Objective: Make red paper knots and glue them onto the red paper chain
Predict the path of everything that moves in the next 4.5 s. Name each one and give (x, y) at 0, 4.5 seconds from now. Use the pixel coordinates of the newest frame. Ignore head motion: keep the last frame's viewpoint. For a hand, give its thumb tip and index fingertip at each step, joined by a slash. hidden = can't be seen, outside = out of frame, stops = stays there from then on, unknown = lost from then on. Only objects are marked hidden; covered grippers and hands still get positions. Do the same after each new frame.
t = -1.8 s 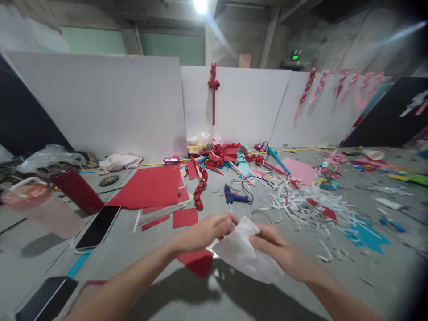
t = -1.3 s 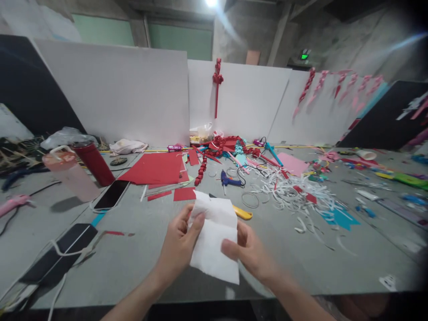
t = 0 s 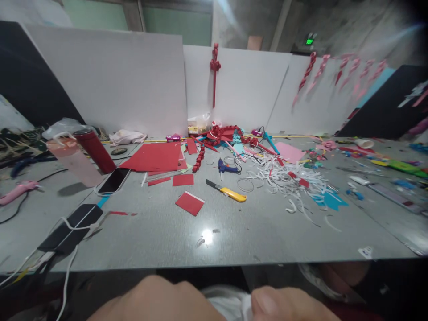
small red paper with white tape edge: (190, 203) (195, 195)

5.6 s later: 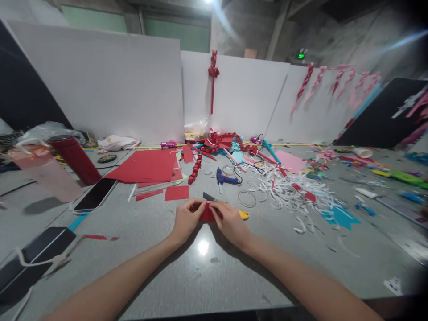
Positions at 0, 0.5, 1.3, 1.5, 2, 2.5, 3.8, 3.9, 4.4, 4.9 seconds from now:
small red paper with white tape edge: (207, 213) (211, 214) (212, 211) (212, 211) (212, 211) (213, 211) (214, 221) (215, 222) (217, 220) (211, 214)
left hand: (206, 204)/(207, 206) (209, 208)/(213, 208) (208, 209)/(212, 209) (208, 209)/(212, 209) (208, 209)/(212, 209) (208, 209)/(212, 210) (209, 209)/(211, 213) (208, 208)/(211, 211) (210, 211)/(213, 214) (207, 206)/(210, 208)

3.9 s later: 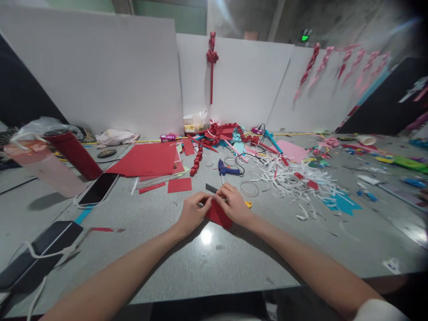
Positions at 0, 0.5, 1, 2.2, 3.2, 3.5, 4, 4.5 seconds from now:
small red paper with white tape edge: (219, 212) (220, 210) (215, 204) (218, 200) (218, 196) (218, 196) (220, 195) (218, 203)
right hand: (215, 196)/(217, 201) (218, 197)/(219, 200) (216, 199)/(211, 197) (214, 201)/(211, 200) (214, 202)/(210, 199) (215, 201)/(211, 200) (215, 201)/(211, 199) (214, 212)/(209, 189)

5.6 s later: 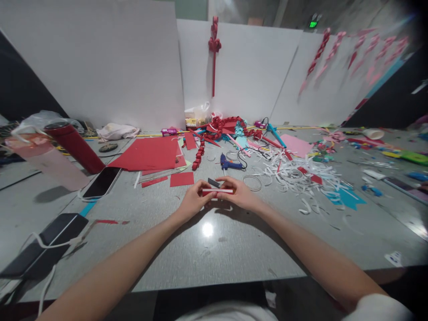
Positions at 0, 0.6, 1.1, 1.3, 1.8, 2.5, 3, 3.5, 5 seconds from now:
left hand: (217, 193)/(211, 190) (216, 190)/(213, 188) (215, 191)/(214, 190) (215, 191)/(214, 190) (217, 195)/(214, 203) (221, 195)/(222, 202) (218, 190)/(220, 198) (218, 190)/(219, 200) (215, 194)/(212, 181)
right hand: (218, 195)/(215, 181) (218, 189)/(218, 183) (219, 186)/(219, 183) (219, 186)/(219, 185) (223, 183)/(222, 181) (227, 176)/(230, 191) (224, 179)/(224, 188) stops

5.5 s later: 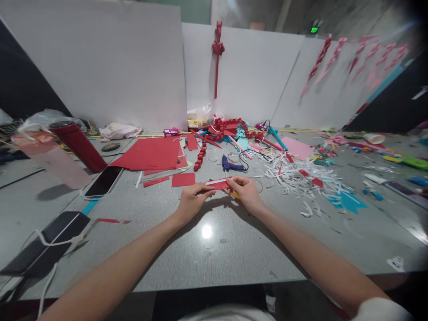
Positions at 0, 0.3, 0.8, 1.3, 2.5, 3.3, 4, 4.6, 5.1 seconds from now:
small red paper with white tape edge: (218, 185) (218, 183) (217, 186) (218, 187) (216, 196) (218, 199) (219, 194) stops
left hand: (215, 191)/(215, 191) (212, 186)/(211, 188) (216, 189)/(214, 184) (215, 189)/(215, 189) (216, 198)/(216, 203) (216, 202)/(219, 206) (215, 193)/(214, 202) (214, 190)/(215, 190) (215, 190)/(215, 193)
right hand: (228, 180)/(225, 183) (226, 187)/(224, 179) (225, 185)/(226, 187) (224, 185)/(223, 182) (221, 197)/(217, 199) (223, 200)/(223, 205) (228, 194)/(230, 199) (224, 188)/(227, 197) (224, 187)/(223, 187)

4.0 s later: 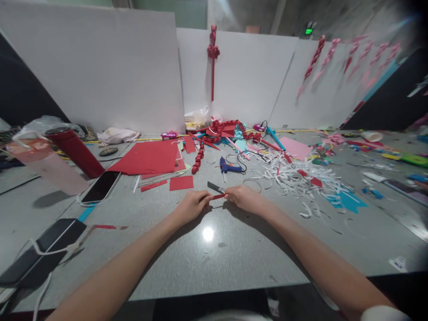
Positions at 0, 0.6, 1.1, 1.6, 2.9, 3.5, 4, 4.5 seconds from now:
left hand: (213, 196)/(212, 205) (211, 193)/(213, 193) (213, 193)/(213, 196) (214, 194)/(214, 197) (215, 199)/(218, 202) stops
right hand: (226, 196)/(228, 202) (221, 191)/(225, 200) (222, 190)/(221, 190) (217, 200)/(211, 198) (217, 200)/(213, 199) (217, 200)/(213, 199) (217, 200)/(212, 199) (217, 199)/(216, 200)

